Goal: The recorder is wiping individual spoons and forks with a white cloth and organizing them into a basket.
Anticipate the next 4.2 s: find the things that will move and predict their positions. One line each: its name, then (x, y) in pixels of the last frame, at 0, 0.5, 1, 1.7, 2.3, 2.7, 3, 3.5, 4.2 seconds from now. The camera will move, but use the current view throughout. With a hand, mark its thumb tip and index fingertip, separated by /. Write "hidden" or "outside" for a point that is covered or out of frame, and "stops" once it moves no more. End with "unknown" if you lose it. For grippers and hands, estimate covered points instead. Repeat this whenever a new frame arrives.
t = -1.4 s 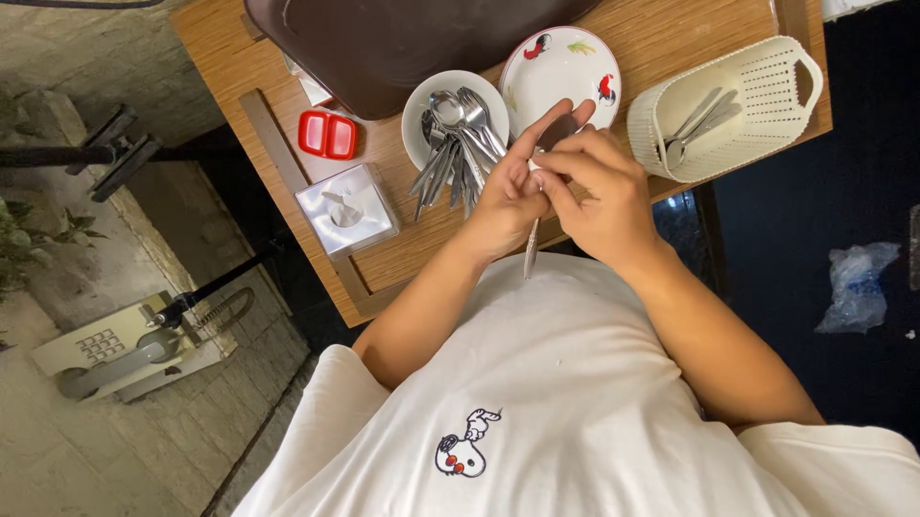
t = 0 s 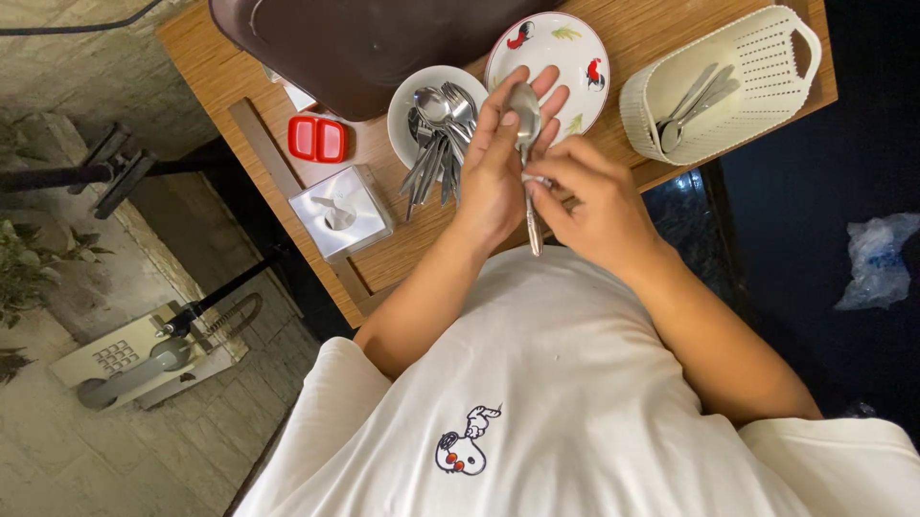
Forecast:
metal spoon: (526, 168) (500, 138) (510, 136) (525, 192) (529, 215) (531, 215) (522, 191) (535, 209) (529, 179)
small white wiping cloth: (536, 180) (519, 216) (528, 201) (575, 151) (547, 167) (546, 160) (532, 171) (546, 167) (522, 166)
left hand: (510, 111)/(523, 66) (475, 86)/(477, 42) (482, 90)/(485, 52) (544, 156)/(552, 96) (529, 220)/(566, 130) (533, 212)/(563, 113) (517, 198)/(555, 86) (555, 207)/(570, 97) (505, 114)/(525, 77)
right hand: (532, 185)/(530, 169) (521, 226)/(520, 211) (527, 201)/(531, 184) (579, 161)/(585, 145) (546, 170)/(552, 157) (547, 161)/(549, 149) (540, 176)/(542, 162) (545, 168)/(548, 157) (527, 173)/(531, 158)

